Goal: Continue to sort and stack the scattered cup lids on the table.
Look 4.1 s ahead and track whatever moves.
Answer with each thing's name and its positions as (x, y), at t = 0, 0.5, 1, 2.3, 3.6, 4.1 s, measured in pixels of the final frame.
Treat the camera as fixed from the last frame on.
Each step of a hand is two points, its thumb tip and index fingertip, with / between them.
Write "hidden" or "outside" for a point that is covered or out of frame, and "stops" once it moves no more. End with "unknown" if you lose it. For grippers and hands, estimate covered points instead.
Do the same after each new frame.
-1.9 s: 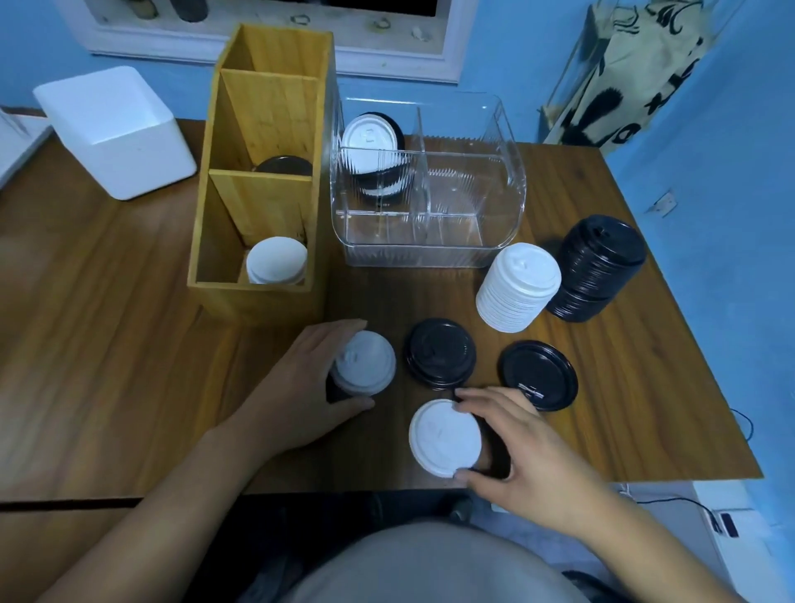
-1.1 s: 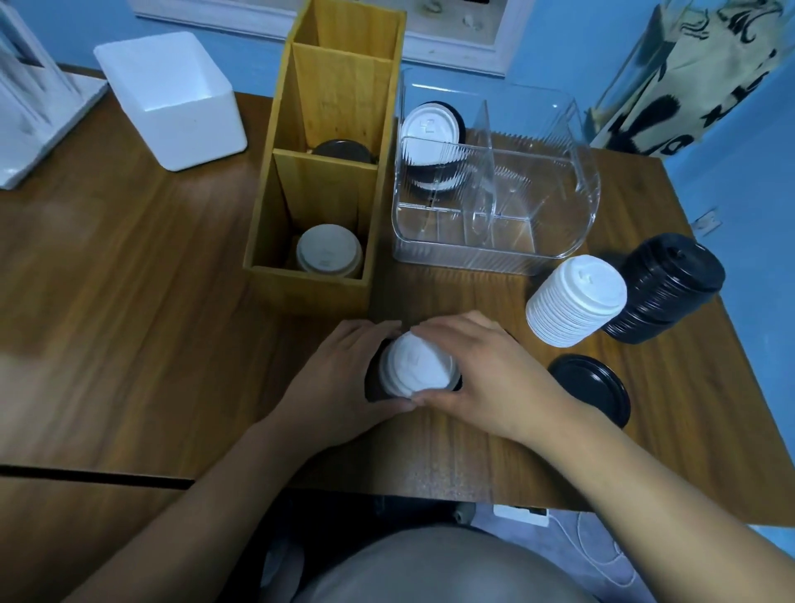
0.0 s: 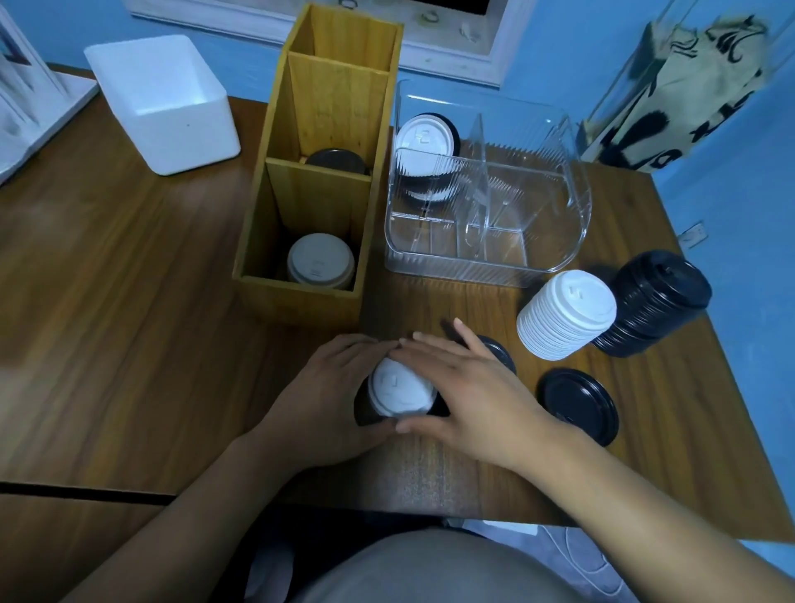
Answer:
black cup lid: (579, 405) (580, 409) (554, 436) (481, 379) stops
black cup lid: (453, 137) (453, 137) (453, 137) (453, 137) (453, 137) (419, 123)
left hand: (406, 425)/(395, 348) (415, 423)/(408, 333) (481, 418)/(461, 335) (474, 412)/(461, 319) (394, 416)/(390, 346) (394, 411)/(384, 342)
right hand: (396, 424)/(392, 349) (574, 434)/(569, 412) (543, 406)/(535, 379) (487, 415)/(474, 344) (451, 126)/(443, 113) (437, 130)/(424, 118)

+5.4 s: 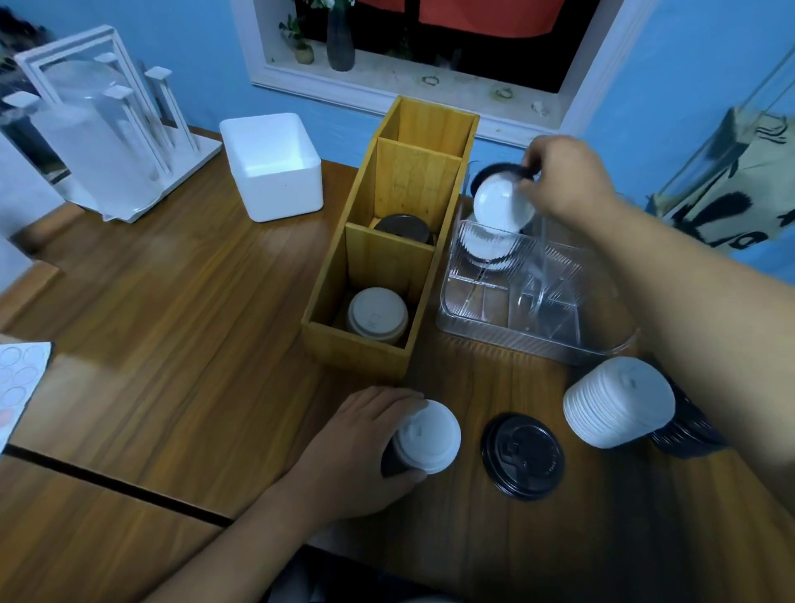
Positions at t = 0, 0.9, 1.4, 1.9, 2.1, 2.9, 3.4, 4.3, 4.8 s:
white cup lid: (503, 203) (632, 521) (647, 515) (662, 517) (668, 500) (509, 538) (503, 527) (458, 453) (468, 436)
black cup lid: (494, 173) (607, 509) (665, 538) stops
left hand: (429, 472)/(427, 401) (453, 490)/(454, 416) (449, 488)/(454, 416) (455, 489)/(456, 416) (457, 491)/(457, 417) (455, 490)/(454, 413) (453, 495)/(454, 414) (448, 496)/(453, 415) (463, 499)/(459, 411)
right hand: (527, 183)/(524, 173) (655, 528)/(660, 538) (631, 555)/(637, 552) (670, 553)/(670, 553) (664, 562)/(692, 523) (548, 574)/(564, 557) (496, 577)/(510, 489) (446, 499)/(452, 429) (543, 520)/(562, 477)

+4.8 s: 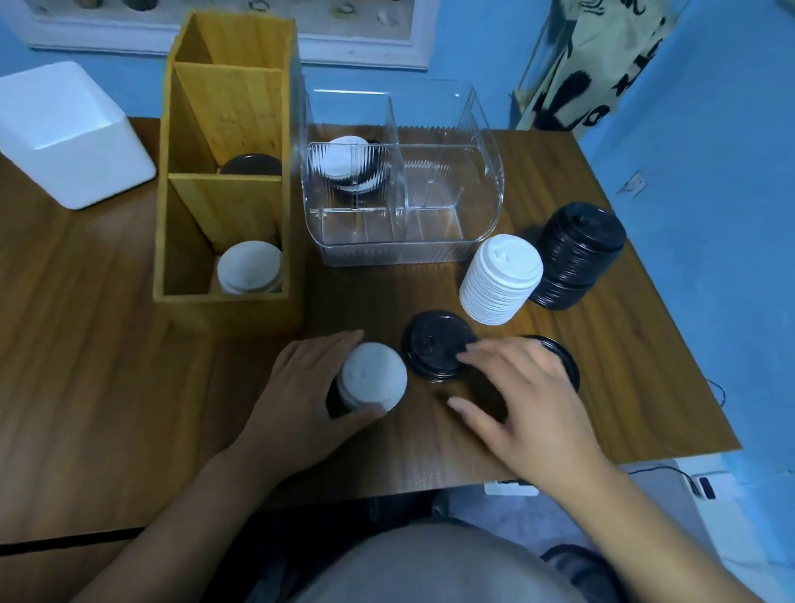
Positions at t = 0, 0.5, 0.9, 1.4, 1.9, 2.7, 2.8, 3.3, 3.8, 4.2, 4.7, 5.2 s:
black cup lid: (559, 361) (523, 362) (526, 388) (531, 381) (448, 336) (433, 331) (425, 324) stops
white cup lid: (344, 158) (344, 158) (344, 158) (344, 158) (344, 158) (344, 158) (344, 158) (344, 158) (353, 169) (344, 91) (405, 353) (462, 393)
black cup lid: (374, 167) (374, 167) (374, 167) (374, 167) (374, 167) (374, 167) (374, 167) (365, 149) (354, 128) (345, 109) (370, 368) (431, 403)
white cup lid: hidden hidden hidden hidden hidden hidden hidden hidden hidden (346, 131) (383, 394) (417, 414)
left hand: (384, 410)/(362, 335) (390, 385)/(358, 316) (428, 384)/(397, 317) (433, 383)/(409, 318) (438, 374)/(411, 308) (426, 368)/(394, 294) (411, 376)/(383, 296) (391, 367)/(363, 297) (389, 363)/(360, 295) (389, 368)/(362, 299) (381, 369)/(359, 306) (383, 375)/(359, 304)
right hand: (453, 399)/(462, 357) (544, 393)/(550, 360) (541, 429)/(565, 370) (523, 429)/(517, 343) (451, 372)/(438, 295) (435, 366)/(422, 290) (435, 347)/(419, 276) (346, 129)/(341, 125) (325, 192)/(341, 155) (313, 105)/(322, 82) (401, 394)/(369, 338) (449, 445)/(436, 349)

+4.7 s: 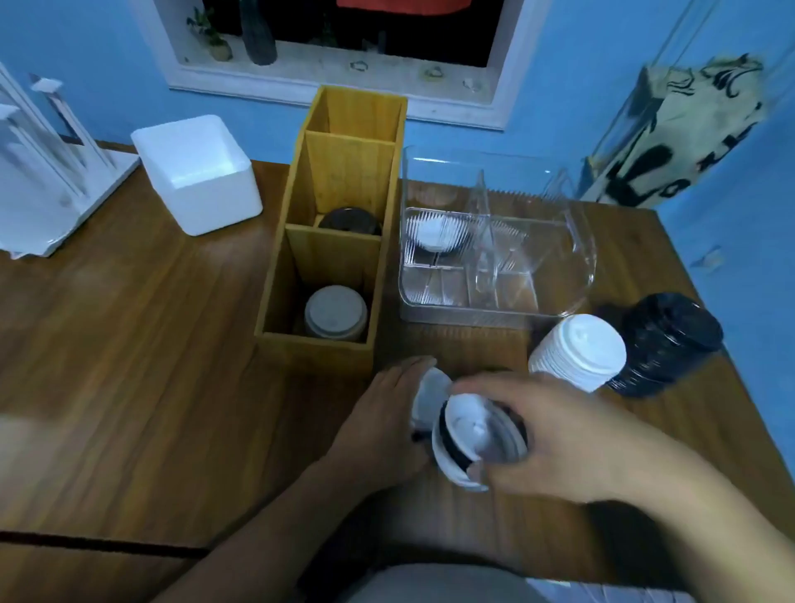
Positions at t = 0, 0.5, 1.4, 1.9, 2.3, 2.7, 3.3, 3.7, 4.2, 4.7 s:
white cup lid: (482, 429) (534, 480) (559, 473) (442, 406) (441, 395) (431, 397) stops
black cup lid: (455, 445) (509, 492) (540, 491) (561, 491) stops
white cup lid: (452, 466) (479, 491) (479, 491) (479, 491) (479, 491) (479, 491) (479, 491) (476, 488) (461, 488) (455, 515)
left hand: (445, 433)/(430, 364) (445, 439)/(431, 363) (430, 447)/(421, 368) (431, 445)/(416, 364) (432, 441)/(414, 359) (432, 440)/(407, 351) (434, 441)/(411, 358) (434, 437)/(418, 364) stops
right hand: (478, 476)/(451, 409) (519, 538)/(513, 430) (565, 516)/(555, 430) (447, 448)/(436, 376) (440, 426)/(430, 350) (427, 432)/(409, 365) (430, 437)/(409, 378) (467, 548)/(466, 517) (490, 489)/(489, 464) (447, 559)/(446, 478)

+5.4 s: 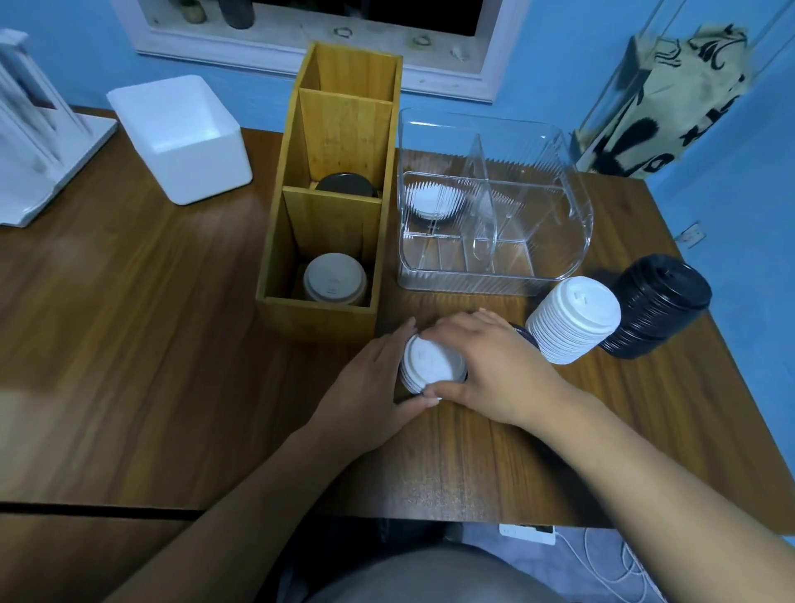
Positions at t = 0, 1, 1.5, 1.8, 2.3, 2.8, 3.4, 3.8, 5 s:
black cup lid: hidden (587, 414) (589, 445) (599, 449) (603, 450) (527, 368) (521, 367) (506, 368) (512, 351)
left hand: (437, 399)/(411, 318) (468, 401)/(451, 320) (525, 392)/(490, 319) (522, 393)/(486, 320) (524, 396)/(489, 315) (524, 404)/(494, 298) (526, 403)/(492, 304) (524, 403)/(491, 326) (466, 370)/(442, 306)
right hand: (426, 393)/(420, 334) (600, 429)/(592, 427) (606, 412)/(591, 396) (603, 485)/(560, 417) (587, 484)/(569, 403) (511, 386)/(513, 322) (522, 388)/(503, 324) (517, 389)/(493, 334) (432, 175)/(442, 174)

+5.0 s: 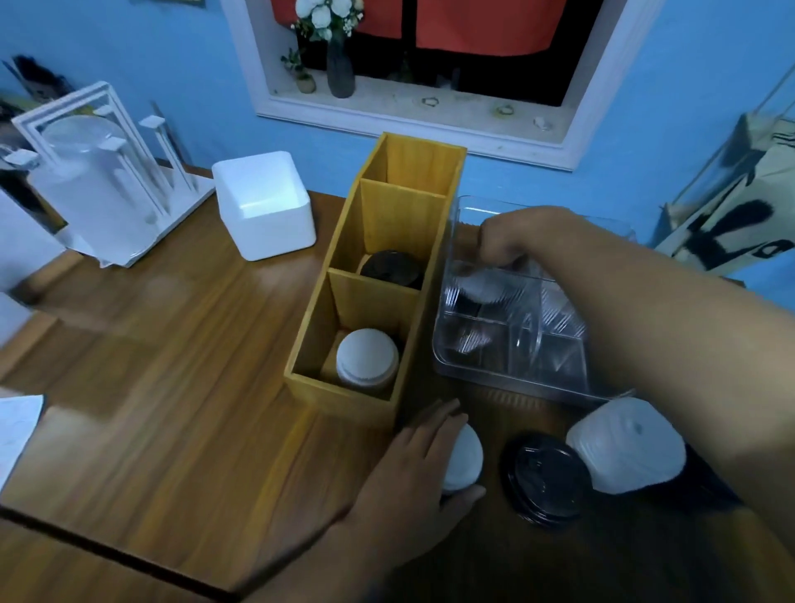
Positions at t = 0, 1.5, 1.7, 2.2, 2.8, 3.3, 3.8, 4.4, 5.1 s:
white cup lid: (484, 286) (483, 567) (482, 567) (539, 576) outside (584, 591) (576, 553) (453, 464) (457, 465)
black cup lid: hidden outside (483, 586) (483, 586) (483, 586) (483, 586) (483, 586) (483, 586) (494, 580)
left hand: (484, 488)/(469, 408) (465, 499)/(454, 412) (468, 505)/(453, 416) (468, 505)/(453, 418) (472, 508)/(460, 416) (456, 510)/(457, 421) (462, 515)/(458, 416) (461, 518)/(446, 398) (463, 512)/(454, 419)
right hand: (481, 262)/(492, 261) outside/(458, 514) outside/(476, 527) (566, 583)/(559, 587) outside/(611, 599) outside/(592, 545) (559, 601)/(578, 497) (435, 501)/(443, 428) outside

